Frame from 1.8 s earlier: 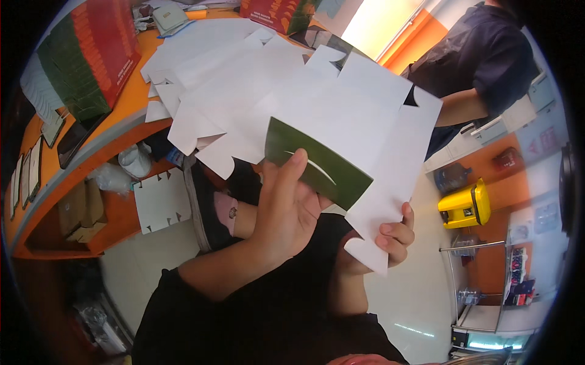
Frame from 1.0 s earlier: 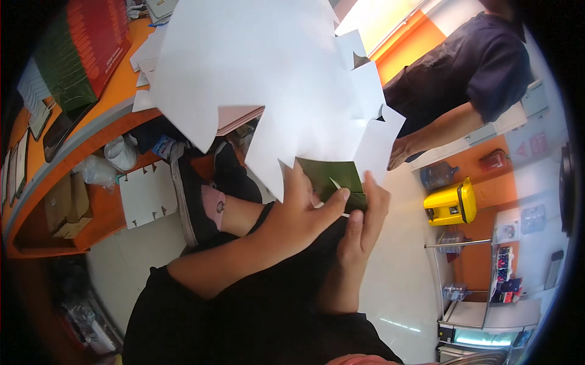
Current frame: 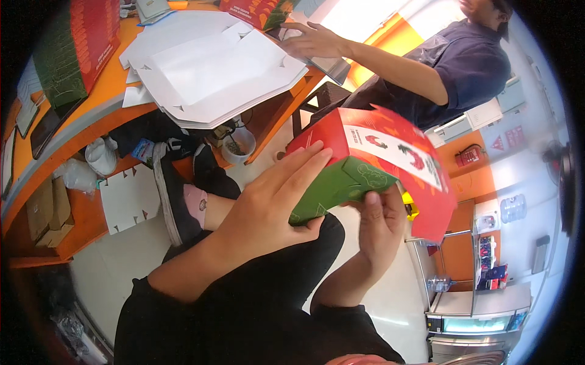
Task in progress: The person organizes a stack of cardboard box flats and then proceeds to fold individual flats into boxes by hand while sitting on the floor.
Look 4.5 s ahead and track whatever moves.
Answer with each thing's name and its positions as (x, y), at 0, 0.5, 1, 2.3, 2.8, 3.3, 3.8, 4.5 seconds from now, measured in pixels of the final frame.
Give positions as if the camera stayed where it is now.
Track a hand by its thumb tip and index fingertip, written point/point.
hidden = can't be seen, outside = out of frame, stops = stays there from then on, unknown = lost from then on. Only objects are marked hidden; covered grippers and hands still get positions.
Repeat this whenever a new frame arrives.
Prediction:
red and green cardboard box: (370, 164) (360, 165) (358, 166) (304, 173) (341, 171) (281, 191) (287, 179) (288, 174)
left hand: (315, 217)/(326, 151) (318, 208)/(318, 146) (321, 204)/(323, 146) (244, 158)/(262, 158) (289, 202)/(295, 198) (285, 169)/(297, 159) (291, 176)/(293, 145) (299, 189)/(294, 165)
right hand: (370, 196)/(373, 166) (361, 201)/(362, 172) (348, 203)/(345, 183) (353, 191)/(340, 180) (401, 192)/(399, 180) (352, 224)/(343, 202) (348, 211)/(343, 200) (292, 223)/(308, 192)

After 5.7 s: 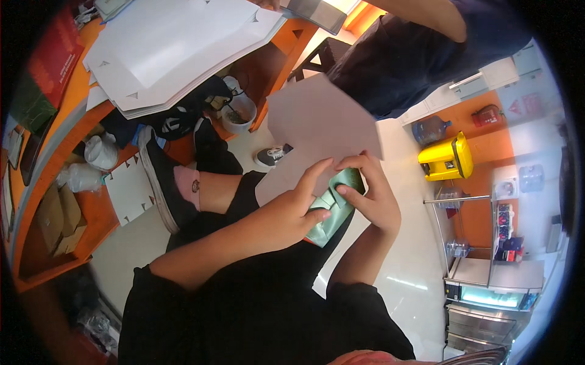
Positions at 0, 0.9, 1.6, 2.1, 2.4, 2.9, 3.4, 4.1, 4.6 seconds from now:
red and green cardboard box: (324, 169) (318, 180) (356, 162) (367, 117) (354, 118) (350, 117) (365, 106) (408, 81) hidden
stack of nested red and green boxes: (44, 75) (44, 75) (44, 75) (44, 75) hidden hidden (42, 66) outside (200, 0)
left hand: (325, 214)/(324, 162) (327, 234)/(336, 162) (296, 241)/(305, 161) (183, 211)/(188, 111) unknown
right hand: (342, 188)/(340, 171) (336, 216)/(337, 210) (407, 202)/(399, 172) (404, 216)/(399, 166) (401, 204)/(397, 154) (395, 193)/(390, 150) (409, 183)/(401, 143) (438, 182)/(430, 134) unknown

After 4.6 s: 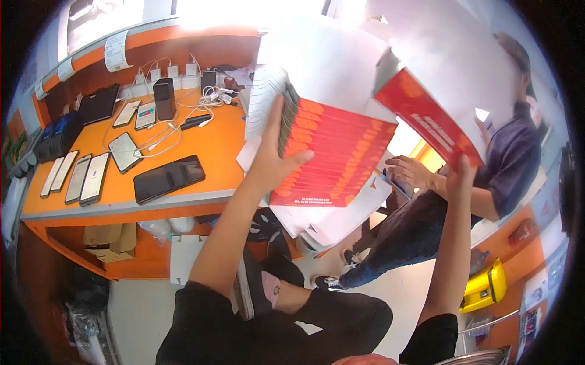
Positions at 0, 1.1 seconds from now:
red and green cardboard box: (439, 96) (350, 84)
left hand: (312, 153)/(276, 99) (305, 172)/(278, 120)
right hand: (461, 150)/(472, 125) (398, 108)/(398, 88)

